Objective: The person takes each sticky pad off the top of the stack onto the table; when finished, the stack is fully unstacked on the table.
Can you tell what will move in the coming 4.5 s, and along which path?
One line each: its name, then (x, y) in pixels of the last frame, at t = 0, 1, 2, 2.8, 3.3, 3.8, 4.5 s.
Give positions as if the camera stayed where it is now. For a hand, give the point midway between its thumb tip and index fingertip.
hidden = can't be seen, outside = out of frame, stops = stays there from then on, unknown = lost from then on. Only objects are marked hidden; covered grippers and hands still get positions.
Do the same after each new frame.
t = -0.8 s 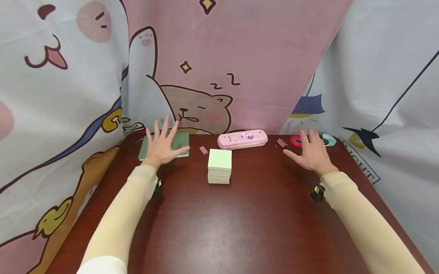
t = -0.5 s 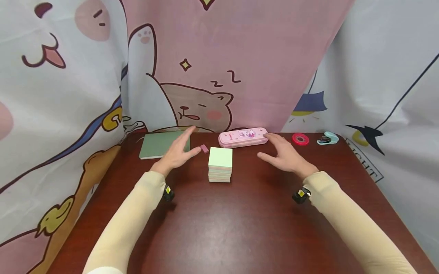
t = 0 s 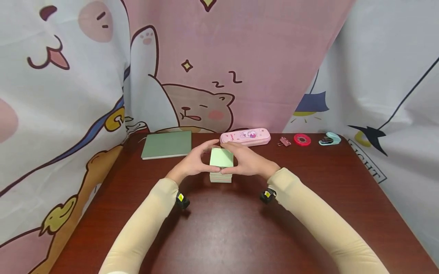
green sticky pad: (222, 158) (252, 167) (243, 172) stops
yellow sticky pad: hidden (223, 160) (223, 160) (222, 159) (250, 160) (265, 170) (263, 172)
right hand: (225, 157) (256, 166) (245, 173) (224, 160) (253, 162) (268, 171) (266, 173)

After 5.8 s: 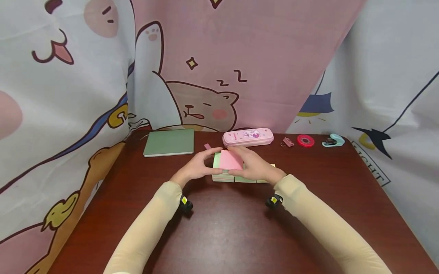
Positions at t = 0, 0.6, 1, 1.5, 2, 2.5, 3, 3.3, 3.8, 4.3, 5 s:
pink sticky pad: (230, 160) (280, 164) (291, 172) stops
green sticky pad: (217, 161) (217, 161) (217, 161) (217, 161) (217, 161) (217, 161) (230, 162) (257, 160) (308, 170) (312, 175) (311, 174)
right hand: (233, 160) (281, 165) (292, 172) unknown

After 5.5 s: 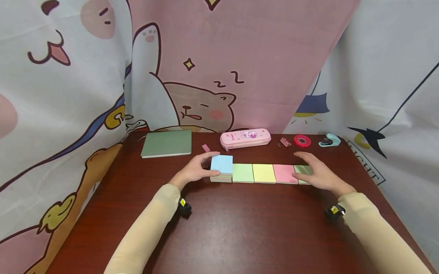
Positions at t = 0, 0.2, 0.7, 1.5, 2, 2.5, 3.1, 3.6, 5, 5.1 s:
blue sticky pad: (222, 164) (222, 164) (220, 165) (239, 167) (231, 194) (229, 199) (222, 194) stops
right hand: (298, 165) (273, 163) (231, 166) (248, 169) (241, 195) (241, 200) (235, 196) (234, 196) (226, 167) (229, 167)

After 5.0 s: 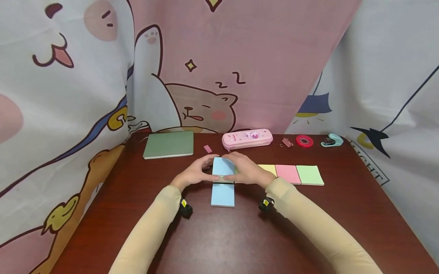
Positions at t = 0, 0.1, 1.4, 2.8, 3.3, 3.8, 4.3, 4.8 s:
blue sticky pad: (224, 167) (227, 166) (248, 197) stops
green sticky pad: hidden (220, 168) (220, 168) (220, 168) (223, 168) (239, 169) (270, 188) (273, 198)
right hand: (228, 168) (230, 168) (252, 199) (240, 175) (228, 169) (243, 171) (277, 190) (278, 199)

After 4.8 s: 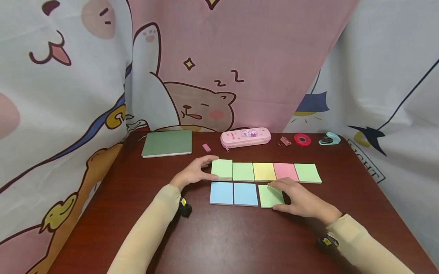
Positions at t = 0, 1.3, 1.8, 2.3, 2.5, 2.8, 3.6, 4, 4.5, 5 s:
green sticky pad: (222, 168) (222, 168) (222, 168) (222, 168) (228, 167) (247, 169) (294, 191) (294, 195) stops
right hand: (276, 197) (268, 188) (233, 169) (228, 169) (235, 168) (254, 172) (304, 193) (302, 196) stops

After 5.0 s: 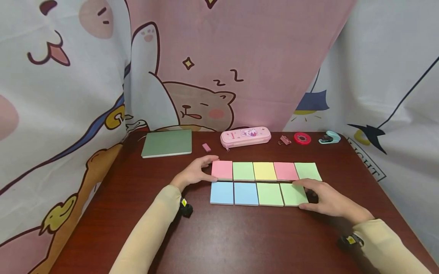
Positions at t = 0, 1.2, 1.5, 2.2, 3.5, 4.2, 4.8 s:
pink sticky pad: (222, 169) (222, 169) (221, 169) (249, 161) (321, 195) stops
right hand: (300, 195) (229, 170) (227, 171) (256, 164) (328, 198) stops

